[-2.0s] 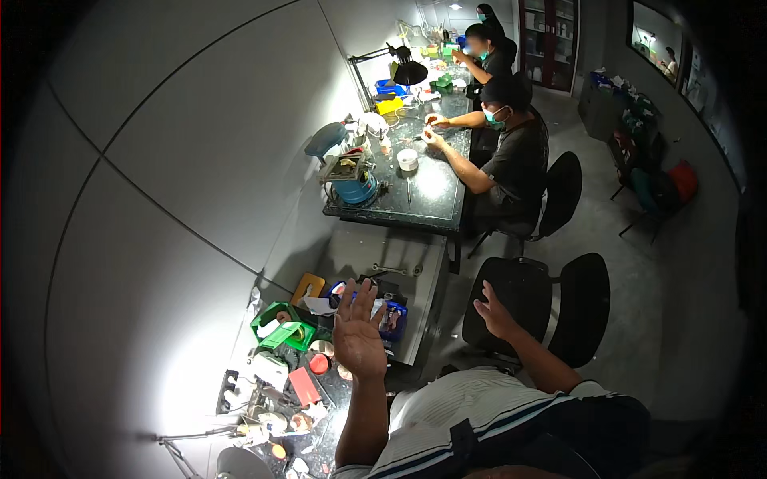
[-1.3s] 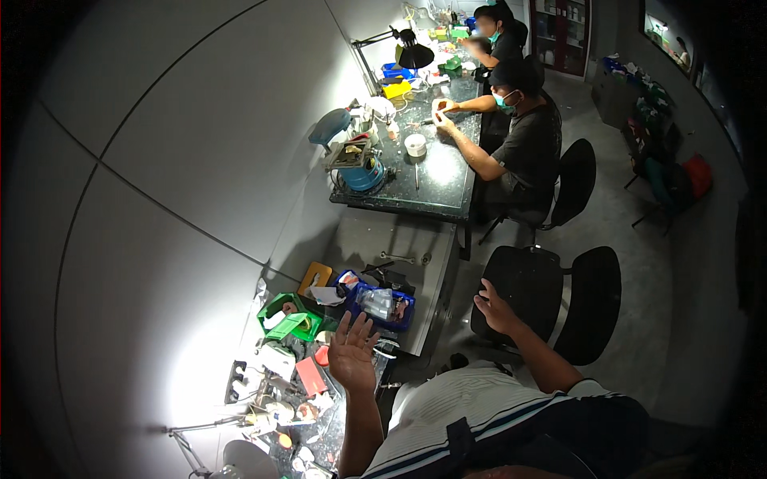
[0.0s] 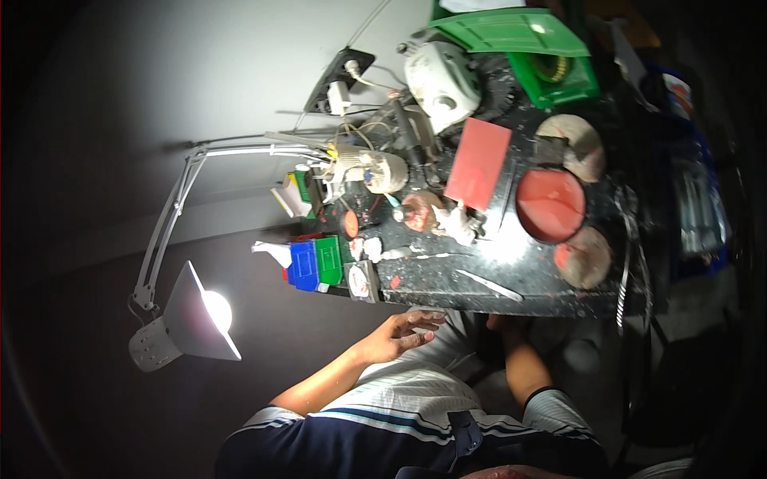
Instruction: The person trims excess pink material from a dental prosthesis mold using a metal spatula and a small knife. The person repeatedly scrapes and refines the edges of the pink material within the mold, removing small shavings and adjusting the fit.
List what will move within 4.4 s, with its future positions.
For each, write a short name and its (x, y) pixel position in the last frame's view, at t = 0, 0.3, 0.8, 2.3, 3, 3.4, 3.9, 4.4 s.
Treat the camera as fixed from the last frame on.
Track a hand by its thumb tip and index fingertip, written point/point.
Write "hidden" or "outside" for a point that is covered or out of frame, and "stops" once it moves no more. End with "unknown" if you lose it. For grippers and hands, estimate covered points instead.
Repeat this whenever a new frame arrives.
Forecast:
small metal knife: (490, 285) (490, 285) (490, 285) (490, 285) (527, 258) (473, 325) (402, 279) (399, 272)
left hand: (430, 337)/(443, 316) (412, 324)/(422, 308) (404, 315)/(409, 304) (360, 290)/(358, 252) (359, 272)/(353, 244) (368, 295)/(358, 255) (368, 286)/(353, 254) (390, 276)/(366, 251)
right hand: (488, 308)/(492, 293) (504, 292)/(506, 280) (556, 273)/(557, 266) (459, 271)/(463, 256) (537, 265)/(539, 263) (483, 315)/(483, 314) (397, 280)/(403, 275) (391, 277)/(400, 274)

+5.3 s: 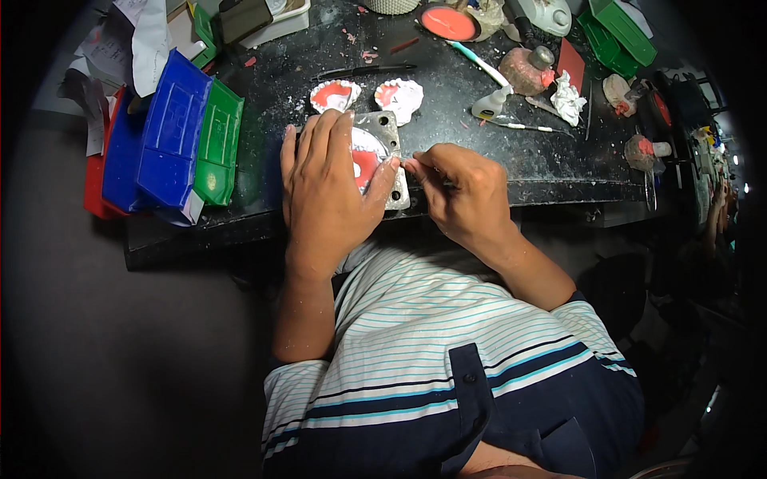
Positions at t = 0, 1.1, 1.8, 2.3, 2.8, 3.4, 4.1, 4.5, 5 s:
metal flask with denture mold: (362, 162) (363, 161) (333, 174) (332, 173) (332, 170) (331, 168) (334, 169) (329, 170) (338, 165)
small metal knife: (407, 160) (408, 152) (395, 169) (376, 182) (374, 176) (376, 174) (404, 151) (421, 149) (371, 159)
left hand: (389, 163)/(346, 116) (388, 161)/(349, 114) (349, 226)/(316, 144) (359, 217)/(311, 131) (354, 218)/(318, 132) (334, 187)/(313, 126) (341, 198)/(323, 128) (371, 203)/(297, 130) (371, 183)/(316, 113)
right hand: (411, 167)/(425, 170) (416, 157)/(433, 162) (408, 166)/(410, 154) (384, 180)/(385, 169) (380, 170)/(379, 162) (382, 172)/(392, 155) (408, 155)/(427, 142) (426, 155)/(439, 143) (380, 168)/(399, 163)

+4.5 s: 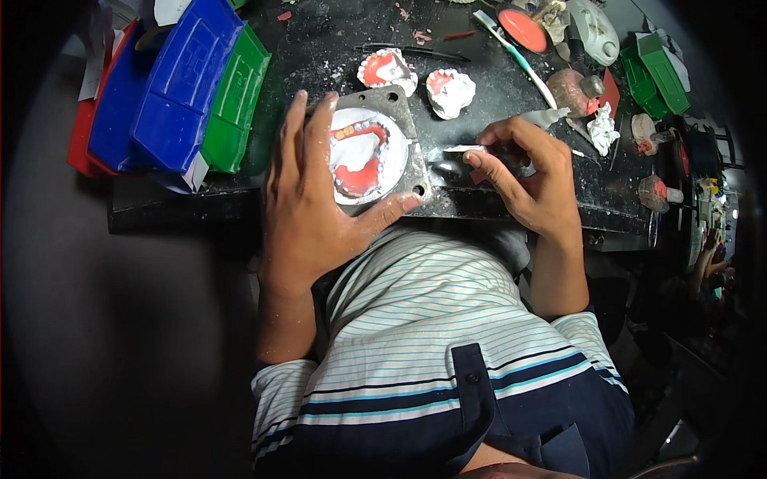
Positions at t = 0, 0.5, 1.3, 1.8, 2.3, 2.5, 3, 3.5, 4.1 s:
metal flask with denture mold: (366, 153) (374, 149) (377, 147) (377, 142) (376, 141) (374, 139) (373, 135) (369, 130) (370, 128)
small metal knife: (463, 148) (408, 147) (407, 149) (407, 140) (406, 135) (404, 128) (397, 120) stops
left hand: (403, 196)/(334, 101) (402, 173)/(360, 86) (399, 174)/(356, 83) (398, 170)/(355, 84) (401, 169)/(357, 84) (394, 163)/(353, 83) (401, 162)/(350, 81) (378, 147)/(351, 76) (395, 164)/(358, 78)
right hand: (469, 157)/(484, 147) (420, 160)/(442, 160) (421, 161)/(438, 164) (415, 148)/(434, 162) (414, 143)/(433, 152) (407, 136)/(426, 142) (413, 123)/(430, 127) (400, 124)/(416, 132) (404, 119)/(421, 122)

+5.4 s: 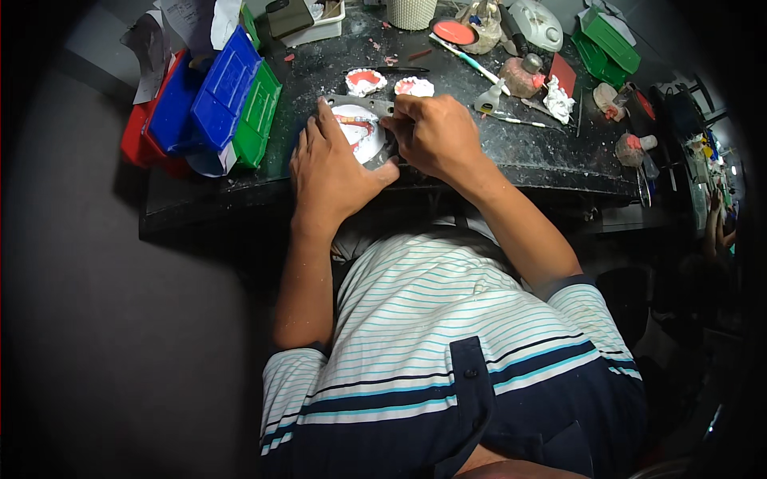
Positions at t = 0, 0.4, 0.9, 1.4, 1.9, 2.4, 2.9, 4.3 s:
small metal knife: (378, 121) (390, 133) (387, 128) (395, 137) (390, 132) (389, 133) (385, 131) (380, 127)
left hand: (389, 167)/(319, 101) (378, 181)/(331, 97) (378, 180)/(333, 95) (377, 186)/(338, 95) (373, 185)/(343, 96) stops
right hand: (387, 122)/(403, 123) (401, 132)/(423, 124) (395, 131)/(412, 128) (408, 134)/(422, 128) (401, 134)/(414, 130) (401, 133)/(417, 129) (400, 132)/(412, 126) (387, 127)/(405, 124)

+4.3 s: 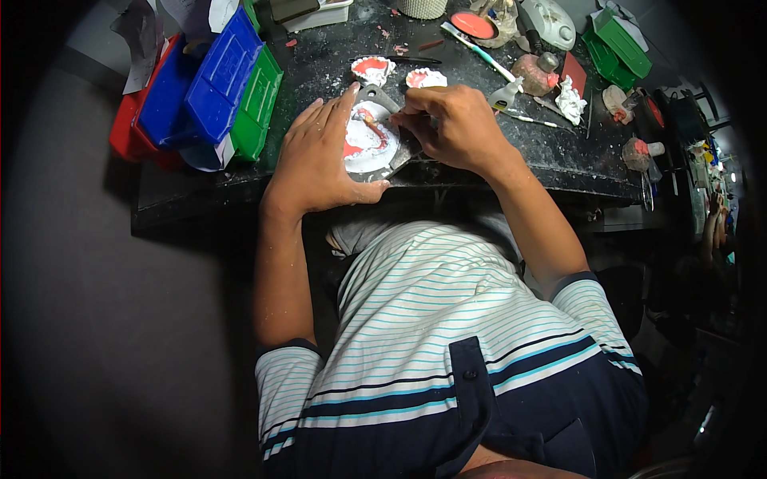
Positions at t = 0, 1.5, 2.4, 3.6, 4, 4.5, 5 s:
metal flask with denture mold: (367, 134) (392, 137) (394, 137) (392, 133) (390, 129) (392, 129) (401, 133)
small metal knife: (388, 119) (405, 124) (391, 131) (386, 126) (384, 119) (387, 115) (385, 97)
left hand: (374, 183)/(353, 85) (446, 205)/(339, 129) (433, 194)/(342, 134) (419, 185)/(340, 133) (417, 178)/(339, 130) (410, 178)/(355, 85) (398, 179)/(362, 85)
right hand: (396, 119)/(414, 116) (418, 128)/(433, 129) (408, 136)/(419, 134) (406, 136)/(407, 124) (398, 127)/(405, 117) (405, 119)/(409, 110) (405, 96)/(405, 86)

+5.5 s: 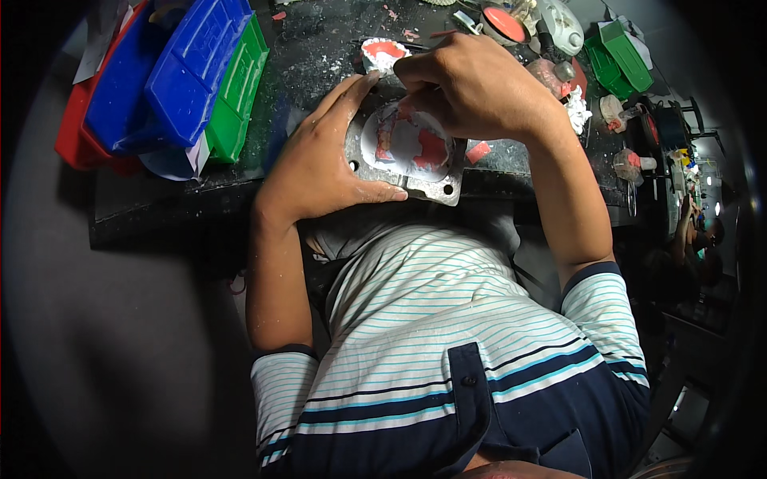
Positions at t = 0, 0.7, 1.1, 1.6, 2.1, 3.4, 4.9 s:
small metal knife: (401, 101) (390, 94) (417, 91) (423, 103) (467, 95) (423, 114) (418, 111)
left hand: (394, 194)/(377, 75) (388, 193)/(374, 79) (398, 199)/(371, 99) (399, 204)/(373, 91) (388, 204)/(381, 101) (432, 174)/(377, 75) (436, 175)/(369, 69)
right hand: (421, 99)/(428, 90) (405, 92)/(412, 77) (428, 90)/(445, 77) (438, 103)/(457, 95) (441, 97)/(477, 94) (436, 122)/(453, 126) (425, 111)/(448, 105)

